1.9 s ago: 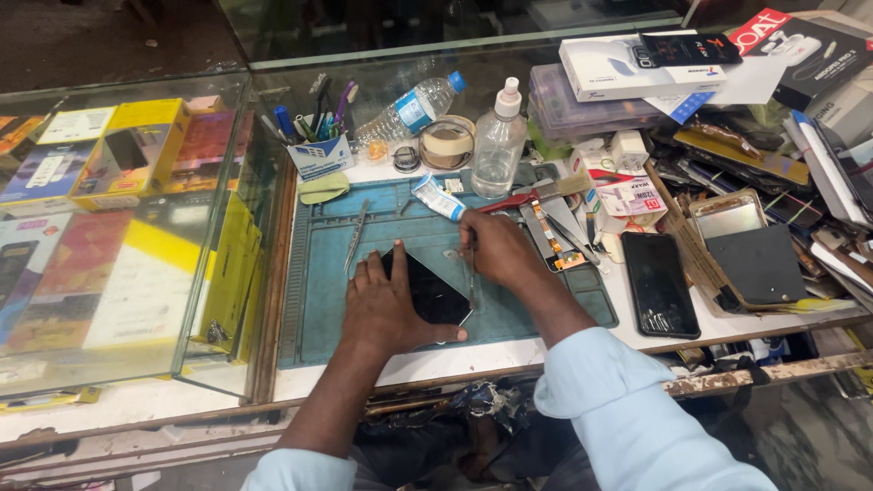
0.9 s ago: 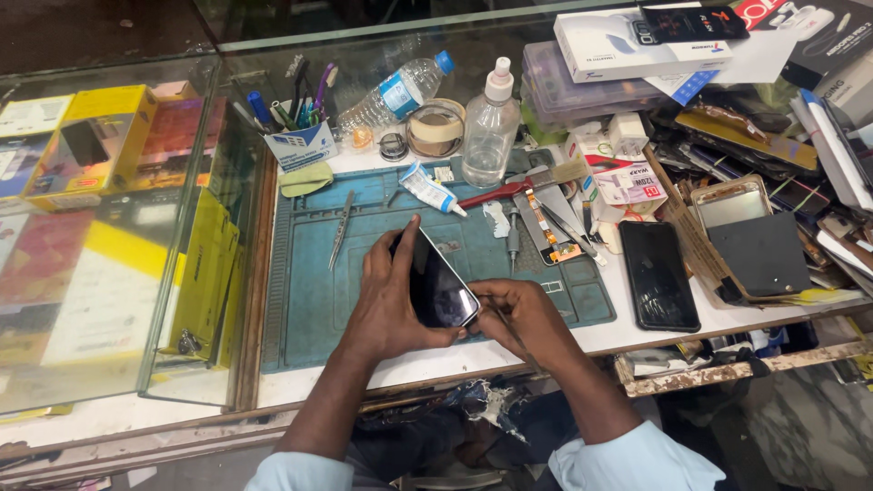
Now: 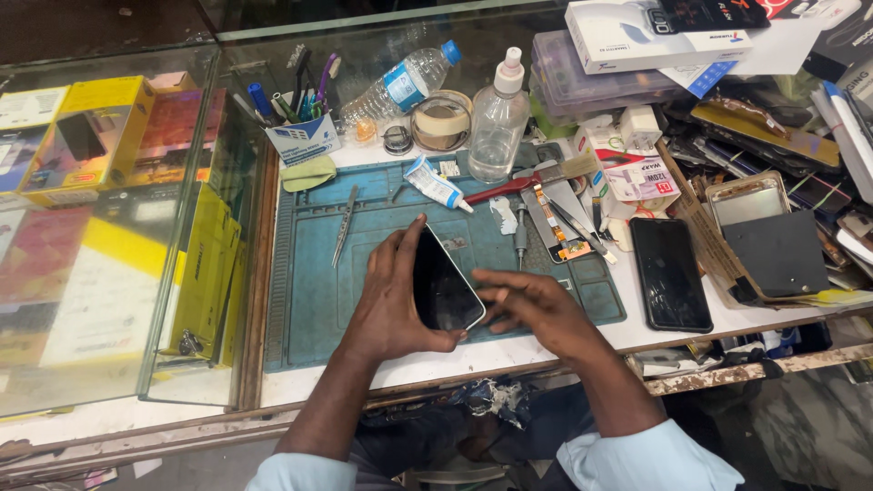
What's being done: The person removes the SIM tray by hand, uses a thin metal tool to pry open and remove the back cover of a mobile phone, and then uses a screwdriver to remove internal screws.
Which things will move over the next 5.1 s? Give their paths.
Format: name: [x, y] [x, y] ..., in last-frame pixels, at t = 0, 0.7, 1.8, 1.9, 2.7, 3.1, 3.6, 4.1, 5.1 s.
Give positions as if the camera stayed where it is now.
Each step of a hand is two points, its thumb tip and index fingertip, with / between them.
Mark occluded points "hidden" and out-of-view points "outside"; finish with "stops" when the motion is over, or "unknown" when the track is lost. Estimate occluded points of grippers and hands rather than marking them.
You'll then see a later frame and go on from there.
thin metal pry tool: hidden [543, 301] [558, 297] [557, 298] [545, 307] [517, 274] [499, 244] [525, 255] [488, 233]
left hand: [453, 338]/[417, 214] [453, 330]/[421, 215] [456, 341]/[426, 220] [456, 341]/[427, 221] [455, 344]/[433, 226] stops
right hand: [494, 297]/[476, 277] [483, 315]/[471, 289] [499, 292]/[490, 285] [497, 294]/[489, 288] [487, 304]/[489, 302] [466, 271]/[469, 266] [455, 248]/[456, 245] [468, 255]/[466, 257] [449, 238]/[450, 237]

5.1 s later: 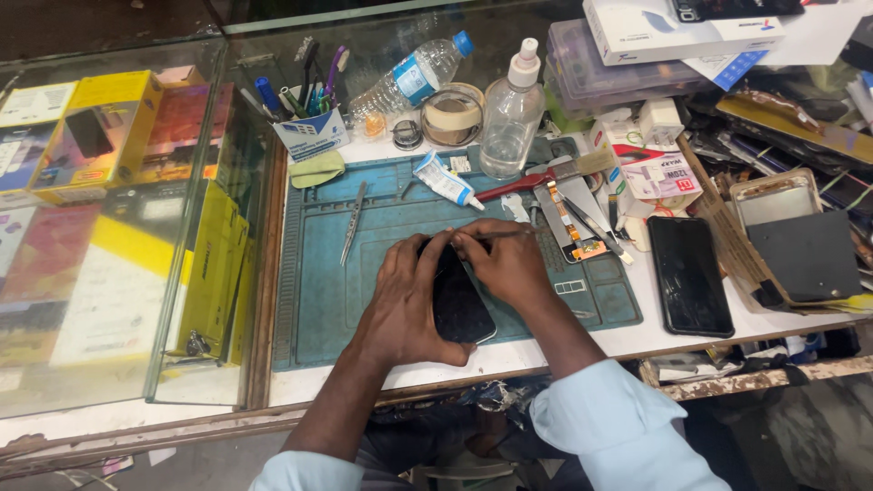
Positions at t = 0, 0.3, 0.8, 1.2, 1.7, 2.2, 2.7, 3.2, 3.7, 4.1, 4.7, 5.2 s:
black smartphone body: [458, 295] [459, 295] [455, 292] [446, 284] [448, 289] [449, 269] [441, 274] [443, 288] stops
thin metal pry tool: [499, 235] [488, 220] [520, 226] [511, 285] [527, 291] [516, 302] [503, 318] [549, 305] [549, 310] [546, 309] [534, 280] [530, 239]
left hand: [464, 352]/[444, 232] [464, 350]/[442, 232] [460, 347]/[438, 223] [455, 343]/[429, 218] [452, 348]/[437, 221] [472, 274]/[411, 228] [461, 286]/[441, 239] [459, 309]/[427, 237] [459, 311]/[435, 250] [461, 314]/[432, 254] [458, 318]/[430, 247] [445, 317]/[437, 244]
right hand: [459, 239]/[460, 238] [457, 233]/[456, 233] [470, 230]/[467, 232] [475, 281]/[456, 261] [480, 300]/[460, 261] [471, 297]/[477, 245] [461, 304]/[465, 248] [512, 264]/[506, 246] [502, 284]/[503, 278] [498, 284]/[501, 282] [493, 276]/[498, 277] [495, 263]/[500, 266]

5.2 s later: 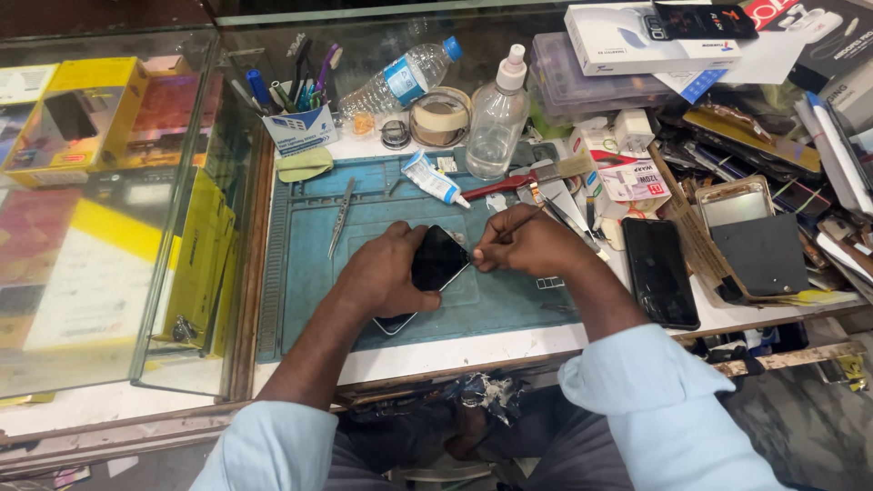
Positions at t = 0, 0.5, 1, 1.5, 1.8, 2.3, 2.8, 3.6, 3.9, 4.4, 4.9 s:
thin metal pry tool: [510, 230] [505, 243] [527, 258] [551, 270] [547, 278] [535, 297] [531, 300] [535, 283] [529, 289] [517, 259] [515, 234]
left hand: [429, 303]/[421, 234] [427, 303]/[427, 234] [416, 306]/[435, 236] [412, 301]/[437, 236] [420, 301]/[433, 235] [437, 303]/[426, 247] [452, 303]/[419, 260] [459, 305]/[422, 260] [457, 307]/[420, 259] [451, 307]/[421, 258] [439, 308]/[428, 237]
right hand: [477, 253]/[482, 256] [478, 260]/[482, 262] [485, 271]/[486, 272] [493, 268]/[494, 265] [491, 271]/[493, 268] [487, 274]/[493, 274] [484, 276]/[491, 275] [487, 271]/[494, 274] [481, 271]/[490, 271] [481, 264]/[489, 264] [484, 257]/[490, 260]

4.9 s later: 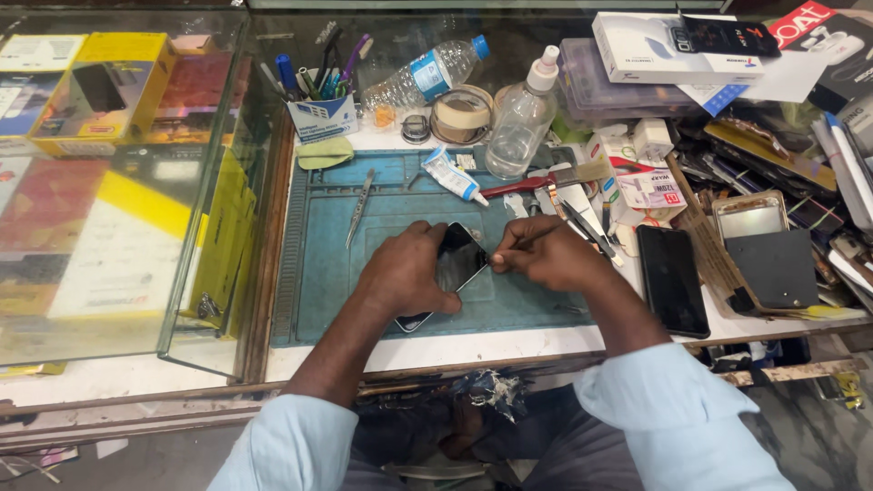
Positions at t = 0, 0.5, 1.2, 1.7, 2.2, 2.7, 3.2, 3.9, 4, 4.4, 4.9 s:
black smartphone body: [443, 274] [444, 274] [431, 262] [421, 256] [393, 253] [375, 252] [370, 261] [386, 269] stops
thin metal pry tool: [529, 239] [534, 225] [550, 240] [565, 249] [565, 258] [565, 238] [605, 243] [566, 228] [562, 226] [551, 226] hidden
left hand: [451, 308]/[442, 237] [456, 297]/[441, 246] [442, 280]/[442, 240] [438, 264]/[440, 240] [393, 236]/[418, 238] [356, 229]/[407, 231] [342, 245]/[389, 232] [361, 255]/[396, 232] [361, 254]/[396, 231] [366, 247]/[388, 230] [359, 246]/[387, 227]
right hand: [497, 260]/[502, 263] [503, 253]/[504, 254] [536, 238]/[533, 237] [518, 262]/[516, 262] [518, 268]/[515, 268] [569, 275]/[558, 272] [611, 281]/[615, 273] [589, 259]/[584, 249] [587, 261]/[579, 250] [561, 260]/[557, 254] [552, 285]/[552, 278]

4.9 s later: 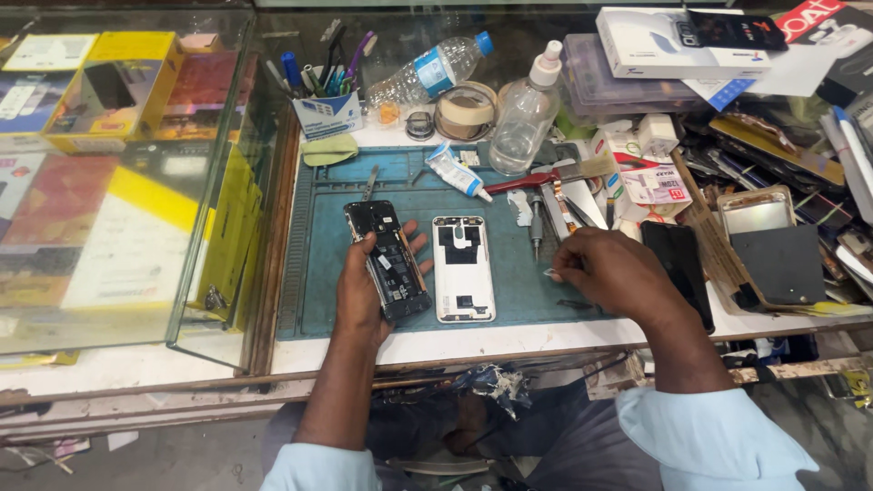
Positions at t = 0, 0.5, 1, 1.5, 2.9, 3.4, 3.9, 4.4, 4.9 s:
black smartphone body: [387, 259] [389, 258] [389, 260] [384, 256] [476, 284] [475, 283] [475, 285] [481, 274] [481, 274]
white phone back cover: [464, 269] [464, 269] [472, 264] [455, 235] [444, 220] stops
SIM tray: [552, 274] [432, 220] stops
grey precision screwdriver: [536, 228] [536, 228] [536, 228] [536, 228] [536, 228] [536, 228] [542, 215] [576, 214] [577, 251]
left hand: [366, 237]/[393, 218] [369, 236]/[394, 218] [366, 235]/[392, 215] [354, 236]/[386, 208] [434, 248]/[431, 231] [438, 259]/[429, 239] [448, 319]/[440, 257] [453, 280]/[428, 222] [448, 277]/[427, 225]
right hand: [557, 276]/[557, 270] [471, 246]/[475, 239] [503, 274]/[516, 273] [486, 216]/[493, 213] [502, 319]/[494, 253] [507, 313]/[494, 252] [533, 235]/[552, 219] [571, 220]/[584, 199] [566, 263]/[600, 219]

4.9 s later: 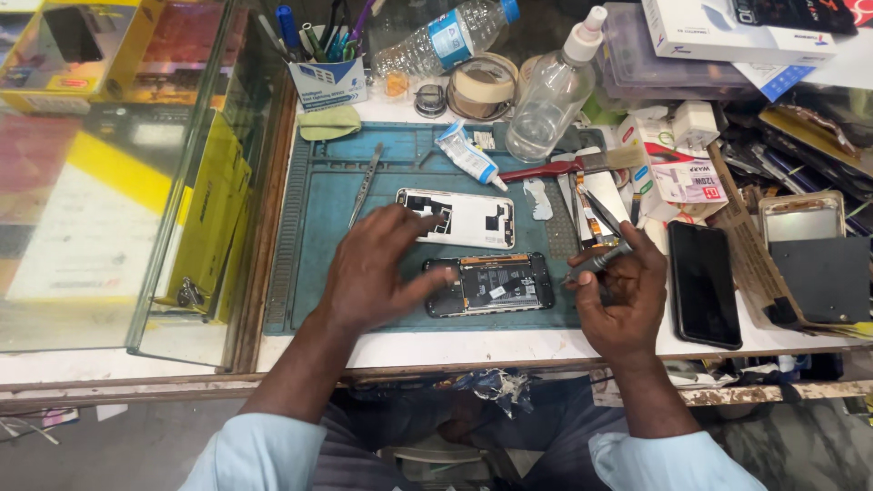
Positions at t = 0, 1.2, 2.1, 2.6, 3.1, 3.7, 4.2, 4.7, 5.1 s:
grey precision screwdriver: [602, 261] [592, 265] [586, 268] [587, 266] [582, 262] [586, 262] [584, 262] stops
left hand: [455, 282]/[433, 220] [419, 165]/[405, 165] [422, 175]/[411, 167] [416, 171]/[407, 165] [409, 170]/[406, 165] [414, 182]/[414, 165] [413, 192]/[413, 175] [411, 186]/[413, 172] [410, 183]/[411, 170]
right hand: [586, 272]/[630, 227] [579, 279]/[609, 237] [569, 283]/[590, 243] [589, 281]/[595, 233] [589, 280]/[590, 227] [595, 277]/[598, 227] [590, 281]/[594, 230] [585, 280]/[590, 234] [578, 282]/[584, 239]

